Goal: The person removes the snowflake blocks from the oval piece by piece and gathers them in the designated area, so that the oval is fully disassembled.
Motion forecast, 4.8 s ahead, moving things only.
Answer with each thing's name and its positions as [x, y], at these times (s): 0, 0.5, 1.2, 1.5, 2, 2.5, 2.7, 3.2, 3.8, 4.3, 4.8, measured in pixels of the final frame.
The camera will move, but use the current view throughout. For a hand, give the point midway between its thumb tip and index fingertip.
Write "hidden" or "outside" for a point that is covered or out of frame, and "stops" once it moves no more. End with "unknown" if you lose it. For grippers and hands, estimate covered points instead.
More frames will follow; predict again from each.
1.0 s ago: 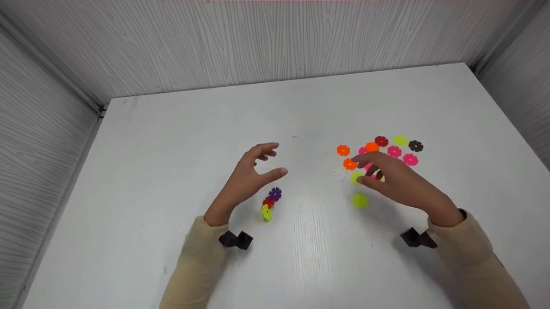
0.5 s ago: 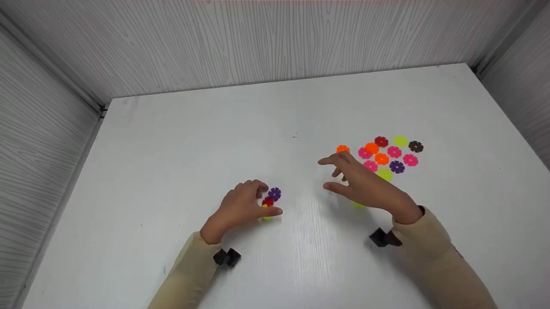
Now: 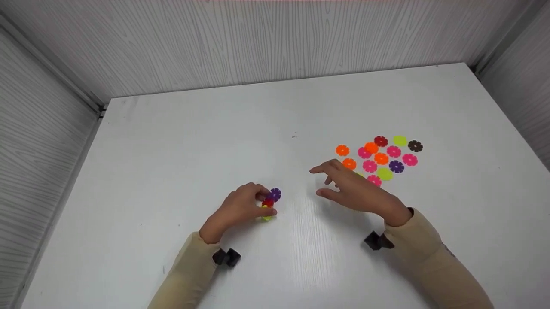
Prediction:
purple snowflake block: [275, 195] [282, 189] [299, 199] [299, 198] [315, 181] [349, 153] [361, 149] [395, 151] [423, 161] [419, 171] [415, 174]
red snowflake block: [268, 203] [277, 197] [290, 202] [289, 200] [275, 189] [268, 187] [268, 188] [274, 190] stops
yellow snowflake block: [266, 213] [273, 211] [283, 205] [281, 204] [268, 195] [261, 192] stops
left hand: [269, 201] [278, 195] [290, 200] [290, 198] [274, 189] [268, 186] [267, 187] [267, 191] stops
right hand: [311, 180] [302, 188] [293, 198] [293, 198] [310, 180] [345, 149] [358, 146] [393, 146] [419, 155] [415, 163] [413, 166]

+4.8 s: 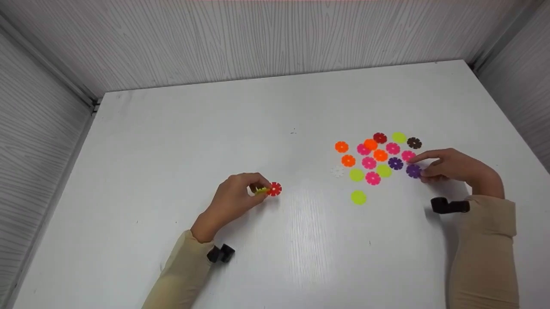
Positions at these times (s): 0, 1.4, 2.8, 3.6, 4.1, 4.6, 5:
red snowflake block: [274, 189] [287, 188] [302, 198] [359, 160] [394, 166] [394, 181] [386, 194]
yellow snowflake block: [262, 190] [275, 190] [288, 199] [277, 174] [304, 156] [316, 150] [322, 154]
left hand: [266, 189] [273, 190] [287, 196] [276, 171] [300, 151] [311, 144] [317, 148]
right hand: [412, 163] [339, 167] [296, 197] [352, 157] [388, 162] [390, 177] [382, 188]

